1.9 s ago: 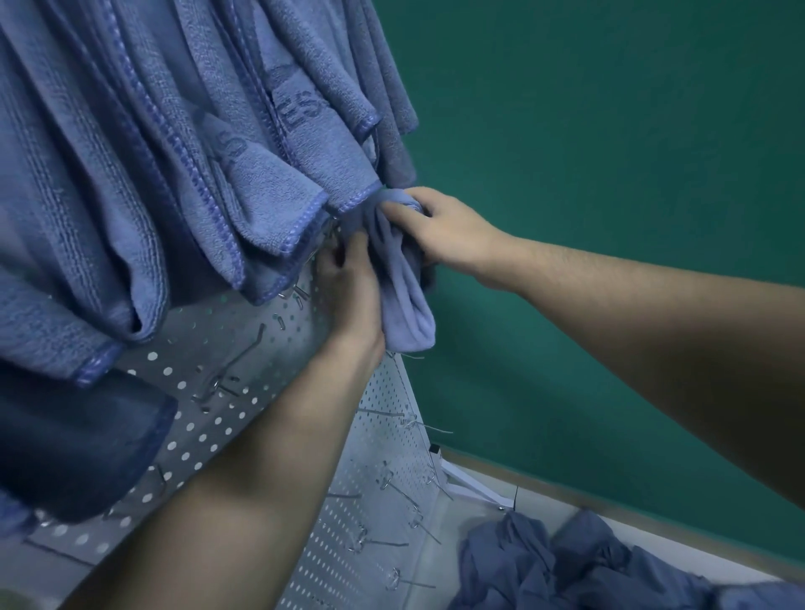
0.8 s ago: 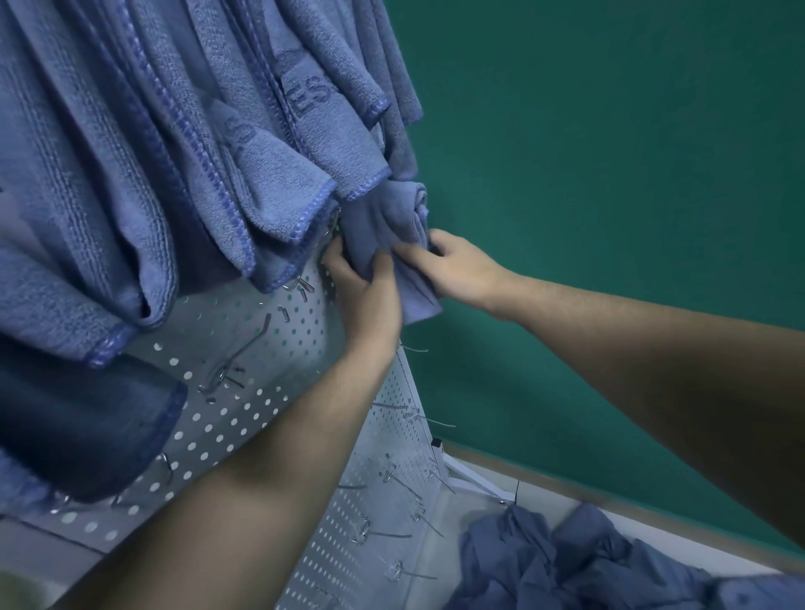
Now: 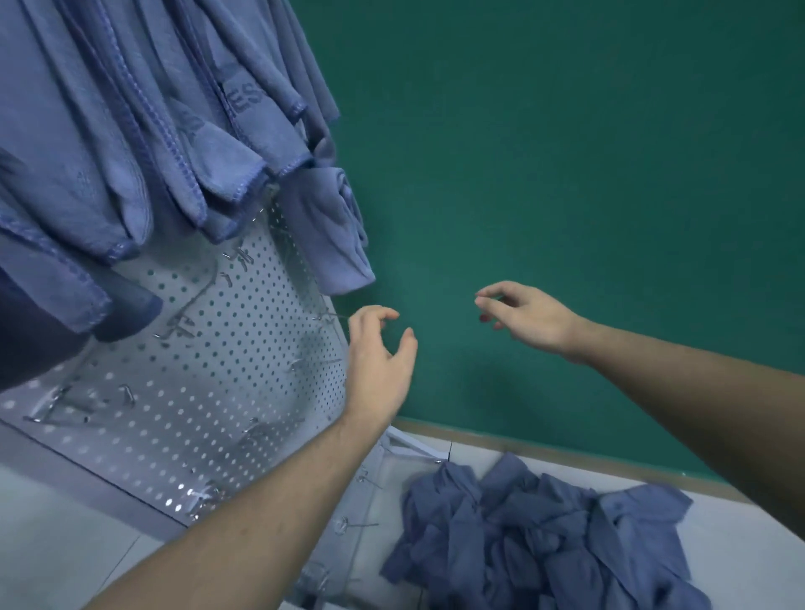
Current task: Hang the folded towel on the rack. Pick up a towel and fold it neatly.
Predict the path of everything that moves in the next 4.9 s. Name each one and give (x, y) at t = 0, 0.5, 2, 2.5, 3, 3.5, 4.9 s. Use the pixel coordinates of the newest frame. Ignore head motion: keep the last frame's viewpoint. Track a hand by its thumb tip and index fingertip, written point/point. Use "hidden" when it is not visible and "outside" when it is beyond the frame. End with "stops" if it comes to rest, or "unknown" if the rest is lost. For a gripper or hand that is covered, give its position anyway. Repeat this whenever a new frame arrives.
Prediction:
blue microfiber towel: hidden hidden (602, 533) (564, 514) (576, 513) (568, 532) (557, 522)
left hand: (407, 333)/(398, 315) (524, 457)/(514, 442) (542, 463)/(555, 477) (548, 492)/(530, 416) (559, 446)/(556, 434) (562, 474)/(564, 433) (482, 431)/(481, 433)
right hand: (475, 299)/(475, 301) (555, 460)/(548, 453) (598, 467)/(609, 482) (602, 470)/(602, 470) (587, 475)/(599, 478) (581, 502)/(593, 467) (647, 493)/(665, 500)

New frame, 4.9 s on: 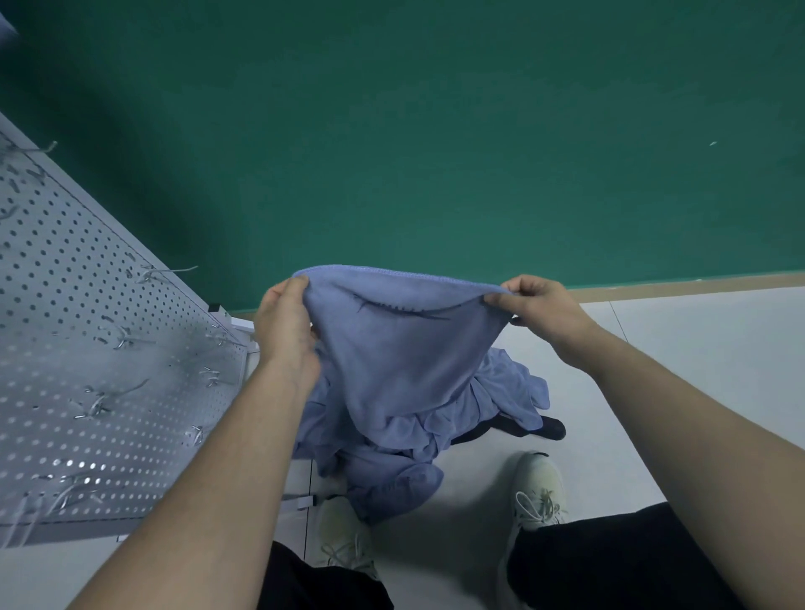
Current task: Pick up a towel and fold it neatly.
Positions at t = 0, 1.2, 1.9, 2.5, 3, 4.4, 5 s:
blue microfiber towel: (400, 352) (411, 367) (408, 360) (409, 351) (439, 336) (575, 274) (507, 381)
left hand: (305, 278)/(303, 280) (421, 283)/(424, 277) (401, 274)/(407, 278) (371, 263)/(381, 268) (371, 258)/(379, 261) outside outside
right hand: (484, 300)/(500, 300) (427, 280)/(428, 285) (438, 284)/(431, 276) (427, 309)/(438, 307) (475, 260)/(501, 257) unknown

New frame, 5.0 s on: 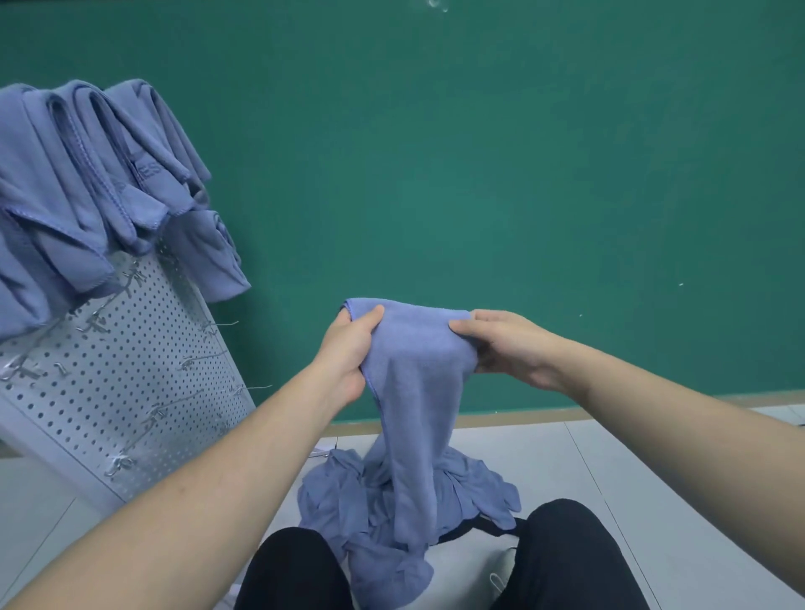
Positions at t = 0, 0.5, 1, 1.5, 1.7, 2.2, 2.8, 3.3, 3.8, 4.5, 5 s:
blue microfiber towel: (418, 396) (451, 399) (431, 387) (439, 394) (453, 399) (396, 386) (460, 398) (437, 393) (437, 390) (430, 399) (436, 395)
left hand: (382, 309)/(385, 305) (405, 342)/(427, 344) (413, 324)/(414, 311) (396, 320)/(403, 322) (411, 355)/(423, 348) (385, 326)/(390, 325) (403, 357)/(403, 338) (388, 330)/(375, 330) (387, 352)/(385, 325) (390, 336)/(393, 334) (382, 324)/(383, 315)
right hand: (448, 326)/(451, 334) (450, 300)/(450, 310) (455, 317)/(439, 335) (446, 315)/(434, 325) (446, 311)/(437, 323) (437, 365)/(445, 372) (459, 314)/(455, 328) (470, 308)/(484, 319) (465, 329)/(452, 308) (469, 344)/(471, 334) (460, 310)/(467, 320)

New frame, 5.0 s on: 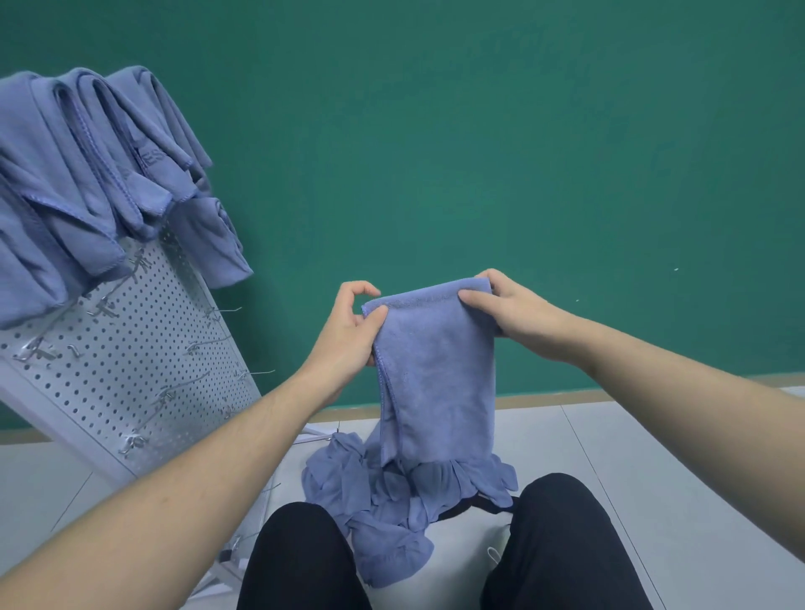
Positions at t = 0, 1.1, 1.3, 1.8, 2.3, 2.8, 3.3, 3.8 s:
blue microfiber towel: (435, 374) (428, 399) (421, 403) (424, 386) (412, 380) (417, 365) (380, 361) (363, 362)
left hand: (382, 306)/(384, 298) (404, 341)/(401, 340) (407, 342)/(402, 339) (407, 330)/(422, 336) (387, 320)/(401, 320) (365, 291)/(391, 296) (329, 304)/(357, 309) (279, 335)/(278, 334)
right hand: (458, 293)/(464, 302) (422, 331)/(439, 336) (422, 339)/(435, 334) (418, 315)/(420, 326) (424, 338)/(433, 319) (401, 389)/(417, 367) (392, 383)/(400, 350) (328, 324)/(344, 310)

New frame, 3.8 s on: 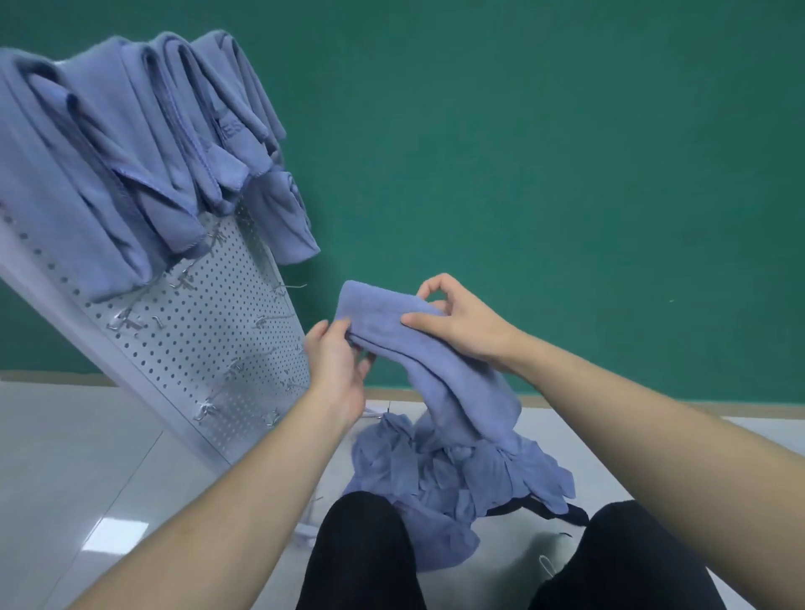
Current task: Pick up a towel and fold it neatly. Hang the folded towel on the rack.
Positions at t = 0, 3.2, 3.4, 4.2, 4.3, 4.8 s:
blue microfiber towel: (434, 358) (275, 246) (272, 248) (263, 248) (263, 246) (259, 235)
left hand: (348, 321)/(346, 319) (225, 238)/(231, 229) (228, 217)/(236, 226) (255, 261)/(231, 257) (264, 268)/(243, 270) (365, 320)/(357, 334)
right hand: (402, 317)/(419, 302) (270, 193)/(258, 200) (270, 205)/(264, 214) (262, 253)/(267, 264) (273, 262)/(280, 270) (401, 326)/(401, 320)

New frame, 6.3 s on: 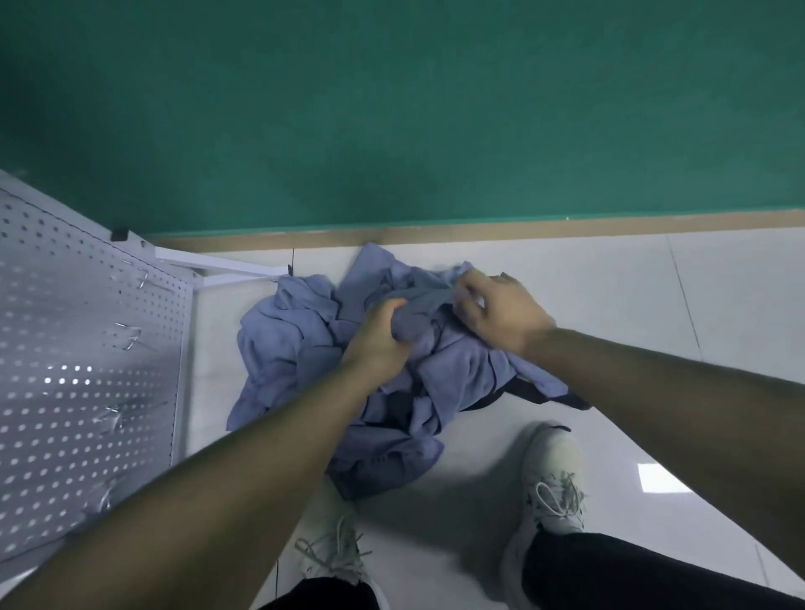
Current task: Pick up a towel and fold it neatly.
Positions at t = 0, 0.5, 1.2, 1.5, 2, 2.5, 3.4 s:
blue microfiber towel: (434, 321) (476, 320) (454, 410) (417, 465) (446, 423) (510, 435) (433, 393)
left hand: (421, 336)/(408, 302) (434, 317)/(423, 282) (310, 283)/(329, 290) (280, 240)/(332, 248) (282, 280)/(261, 297) (387, 366)/(396, 333) (228, 227)/(243, 255)
right hand: (465, 295)/(461, 293) (496, 203)/(491, 204) (533, 282)/(548, 246) (344, 419)/(407, 341) (494, 256)/(490, 291) (589, 214)/(663, 277) (642, 237)/(682, 275)

